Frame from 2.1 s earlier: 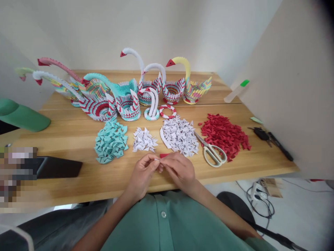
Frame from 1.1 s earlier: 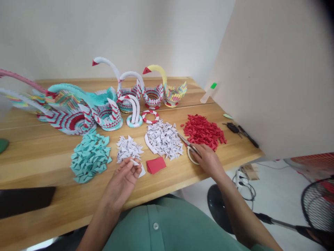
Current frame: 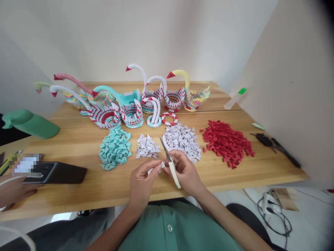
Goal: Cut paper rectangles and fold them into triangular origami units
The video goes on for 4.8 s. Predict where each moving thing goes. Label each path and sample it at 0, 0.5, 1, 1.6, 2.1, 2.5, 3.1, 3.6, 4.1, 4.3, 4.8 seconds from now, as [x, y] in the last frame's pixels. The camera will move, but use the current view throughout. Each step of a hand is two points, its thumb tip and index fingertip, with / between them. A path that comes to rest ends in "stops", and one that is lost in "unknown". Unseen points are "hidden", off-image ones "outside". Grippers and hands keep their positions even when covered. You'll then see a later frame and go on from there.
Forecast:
white-handled scissors: [171, 165] [171, 168] [170, 169] [172, 180] [172, 178] [172, 177] [172, 177] [175, 186] [172, 185] stops
folded white paper triangle: [162, 165] [163, 170] [162, 174] [148, 160] [150, 161] [150, 161] [152, 162] [147, 160] [150, 162] [152, 165] [147, 161]
left hand: [160, 166]/[160, 163] [160, 168]/[162, 162] [162, 174]/[165, 174] [147, 156]/[145, 157] [148, 156]/[148, 155] [148, 158]/[147, 159] [151, 160]/[150, 161] [144, 156]/[144, 158] [148, 158]/[147, 159] [151, 160]/[150, 164] [144, 157]/[145, 160]
right hand: [163, 172]/[168, 156] [163, 176]/[164, 159] [163, 177]/[163, 162] [176, 185]/[167, 173] [176, 183]/[169, 171] [178, 182]/[169, 170] [177, 181]/[169, 170] [171, 191]/[165, 175] [169, 191]/[164, 176] [170, 190]/[165, 175] [173, 188]/[165, 173]

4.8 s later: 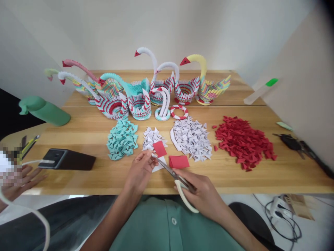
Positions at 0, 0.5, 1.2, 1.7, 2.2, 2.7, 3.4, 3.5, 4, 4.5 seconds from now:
white-handled scissors: [178, 181] [179, 180] [190, 178] [225, 161] stops
folded white paper triangle: [154, 155] [155, 156] [145, 153] [144, 156] [145, 160] [145, 162] [152, 163] [156, 162] [160, 163] [160, 169]
red paper rectangle: [160, 149] [160, 149] [160, 149] [160, 149] [160, 149] [160, 146] [176, 162] hidden hidden hidden
left hand: [151, 151]/[152, 154] [153, 153]/[153, 154] [146, 153]/[144, 153] [143, 154]/[143, 153] [144, 158]/[145, 158] [143, 160]/[145, 160] [150, 159]/[150, 160] [153, 159]/[154, 160] [160, 163]/[158, 164] [159, 166]/[161, 167]
right hand: [180, 186]/[172, 170] [179, 185]/[173, 170] [195, 180]/[187, 163] [227, 163]/[227, 157] [185, 147]/[185, 138] [163, 143]/[160, 140] [171, 165]/[166, 157] [167, 167]/[163, 158] [164, 166]/[161, 165] [166, 167]/[164, 164]

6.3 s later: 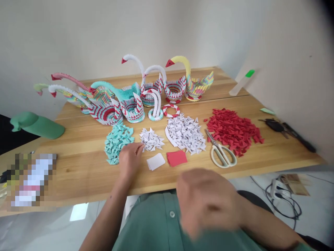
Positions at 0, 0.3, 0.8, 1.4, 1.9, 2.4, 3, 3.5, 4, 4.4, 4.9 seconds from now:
white paper rectangle: [156, 162] [153, 163] [155, 160] [157, 161] [161, 160] [161, 161] [158, 161] [162, 159] [163, 159] [162, 157] [161, 160]
left hand: [143, 145]/[143, 146] [140, 146]/[142, 147] [148, 156]/[150, 159] [157, 159]/[158, 162] [162, 164]/[164, 163] [162, 165]/[162, 163] [162, 162]/[161, 164] [163, 161]/[161, 166] [158, 159]/[156, 164] [160, 157]/[161, 164] [160, 159]/[158, 168]

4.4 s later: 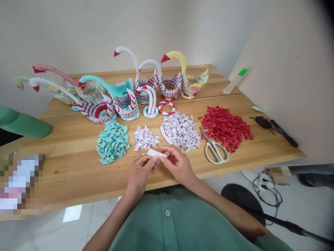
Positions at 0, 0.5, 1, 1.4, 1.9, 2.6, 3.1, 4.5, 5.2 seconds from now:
white paper rectangle: [157, 155] [156, 158] [156, 160] [157, 159] [157, 158] [159, 159] [159, 162] [159, 160] [156, 156]
left hand: [155, 155]/[156, 163] [155, 157]/[153, 167] [155, 162]/[156, 170] [156, 163]/[155, 171] [157, 160]/[156, 164] [157, 161]/[158, 163] [157, 163]/[159, 167] [158, 162]/[158, 165] [156, 159]/[156, 154]
right hand: [162, 157]/[159, 147] [165, 158]/[158, 157] [159, 158]/[157, 160] [159, 157]/[155, 154] [159, 156]/[157, 159] [161, 156]/[160, 159] [162, 157]/[163, 161] [162, 156]/[161, 160] [164, 159]/[156, 157]

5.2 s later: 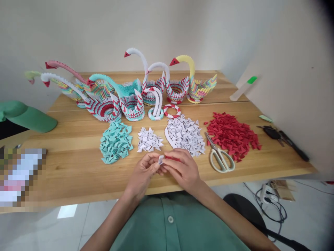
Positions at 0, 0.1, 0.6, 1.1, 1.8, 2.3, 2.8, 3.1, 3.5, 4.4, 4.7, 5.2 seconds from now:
left hand: [161, 163]/[160, 158] [162, 163]/[160, 157] [160, 161]/[157, 170] [158, 162]/[161, 167] [161, 165]/[163, 171] [160, 163]/[159, 166] [160, 162]/[160, 165] [158, 161]/[159, 165] [160, 160]/[160, 164] [163, 163]/[162, 168] [162, 162]/[160, 168] [161, 160]/[160, 166]
right hand: [169, 164]/[161, 161] [168, 164]/[161, 164] [165, 166]/[159, 169] [166, 162]/[163, 163] [165, 160]/[166, 159] [162, 164]/[160, 155] [164, 160]/[163, 161] [166, 160]/[161, 163] [165, 163]/[161, 167] [165, 159]/[166, 163] [169, 153]/[169, 158] [167, 157]/[167, 161]

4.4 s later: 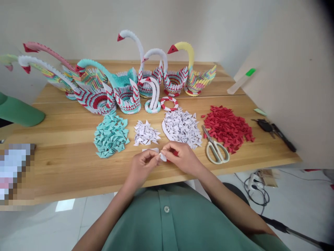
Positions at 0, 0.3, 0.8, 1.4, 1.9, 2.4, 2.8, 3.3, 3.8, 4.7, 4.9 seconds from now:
white paper rectangle: [162, 157] [161, 152] [159, 150] [158, 148] [163, 147] [157, 147] [157, 149] [160, 152] [160, 153] [159, 155] [160, 156]
left hand: [161, 156]/[159, 161] [160, 155]/[157, 161] [158, 153]/[157, 159] [156, 150]/[156, 156] [161, 154]/[160, 160] [154, 149]/[155, 154] [152, 145]/[156, 155] [163, 150]/[160, 157] stops
right hand: [162, 152]/[164, 156] [166, 145]/[167, 151] [164, 149]/[164, 154] [161, 147]/[164, 151] [159, 145]/[166, 153] [157, 147]/[160, 150] [167, 148]/[159, 152] [164, 150]/[165, 156] [164, 150]/[162, 153] [168, 153]/[163, 153] [168, 155]/[162, 158]

